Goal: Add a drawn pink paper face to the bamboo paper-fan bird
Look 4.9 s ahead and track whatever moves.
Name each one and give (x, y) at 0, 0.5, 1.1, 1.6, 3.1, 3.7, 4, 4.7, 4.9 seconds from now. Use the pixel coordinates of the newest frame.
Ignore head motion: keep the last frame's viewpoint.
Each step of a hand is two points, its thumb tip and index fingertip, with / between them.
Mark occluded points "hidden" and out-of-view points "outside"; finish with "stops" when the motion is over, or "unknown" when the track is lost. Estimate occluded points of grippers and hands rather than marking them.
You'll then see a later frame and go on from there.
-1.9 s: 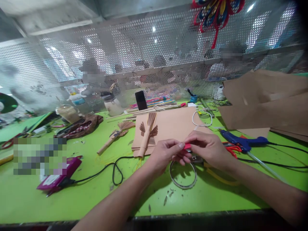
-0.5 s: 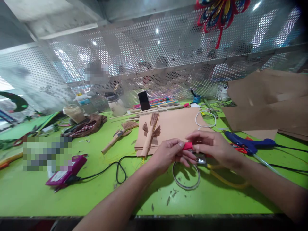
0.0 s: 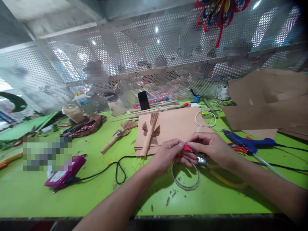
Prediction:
left hand: (188, 142)/(189, 150) (190, 143)/(190, 151) (192, 144)/(188, 151) (191, 144)/(187, 149) (192, 149)/(188, 153) (192, 147)/(186, 150) (192, 150)/(186, 151) (188, 150)/(186, 147) (187, 149)/(186, 148)

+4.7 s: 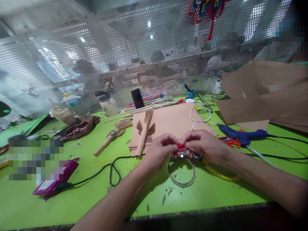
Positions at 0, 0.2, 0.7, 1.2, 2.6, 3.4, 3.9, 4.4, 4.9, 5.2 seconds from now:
small pink-red paper piece: (181, 147) (181, 146) (183, 145) (179, 141) (181, 142) (180, 143) (180, 141) (181, 144) (177, 144) (178, 141)
left hand: (182, 147)/(180, 145) (181, 147)/(180, 145) (185, 144)/(180, 143) (183, 145)/(180, 142) (181, 145)/(183, 142) (184, 142)/(180, 142) (184, 142)/(178, 141) (183, 142)/(180, 144) (180, 142)/(177, 151) (180, 138)/(177, 149)
right hand: (184, 147)/(183, 145) (185, 144)/(183, 144) (185, 144)/(183, 142) (182, 142)/(182, 140) (183, 142)/(181, 139) (181, 143)/(179, 141) (180, 139)/(180, 141) (180, 141)/(182, 149) (182, 151)/(180, 152) (182, 144)/(177, 142)

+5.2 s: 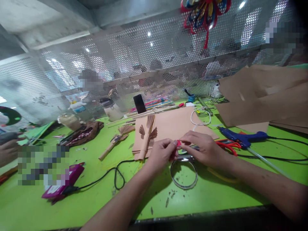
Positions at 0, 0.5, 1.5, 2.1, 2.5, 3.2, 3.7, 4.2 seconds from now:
right hand: (183, 146)/(179, 145) (182, 147)/(180, 146) (180, 147)/(181, 151) (179, 147)/(181, 153) (181, 145)/(183, 150) (182, 140)/(185, 149) (181, 144)/(182, 150) (180, 144)/(181, 149)

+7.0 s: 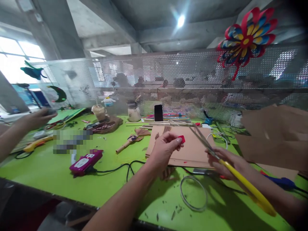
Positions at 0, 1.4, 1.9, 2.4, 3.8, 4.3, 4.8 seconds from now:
yellow-handled scissors: (225, 164) (206, 172) stops
left hand: (185, 139)/(180, 140) (185, 141)/(183, 146) (185, 142)/(183, 146) (184, 141)/(183, 146) stops
right hand: (212, 164)/(206, 156) (195, 169)/(193, 164) stops

